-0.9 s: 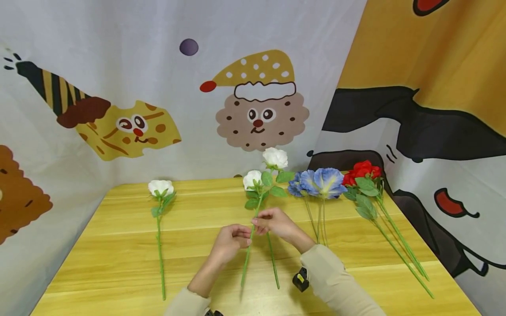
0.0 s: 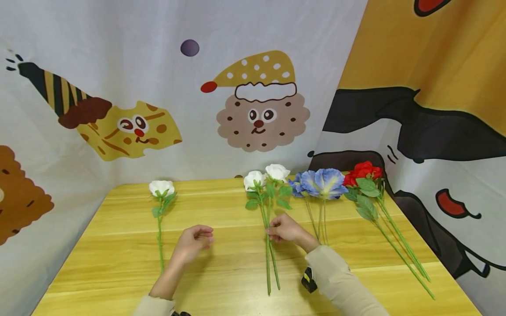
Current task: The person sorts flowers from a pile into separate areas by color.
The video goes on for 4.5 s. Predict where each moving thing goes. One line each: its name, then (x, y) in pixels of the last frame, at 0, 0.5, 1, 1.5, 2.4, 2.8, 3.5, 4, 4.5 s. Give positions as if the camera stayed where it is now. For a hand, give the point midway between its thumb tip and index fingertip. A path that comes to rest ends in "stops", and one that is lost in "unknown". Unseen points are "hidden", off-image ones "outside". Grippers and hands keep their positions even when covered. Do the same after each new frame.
white rose with green stem: (160, 228) (160, 228) (160, 228) (160, 228) (194, 228) (205, 228) (214, 216) (245, 211) (261, 215)
left hand: (213, 236) (180, 239) (163, 248) (158, 256) (184, 251) (195, 252) (211, 244) (244, 237) (255, 241)
right hand: (268, 235) (270, 235) (271, 229) (273, 226) (270, 221) (264, 224) (258, 225) (250, 221) (258, 227)

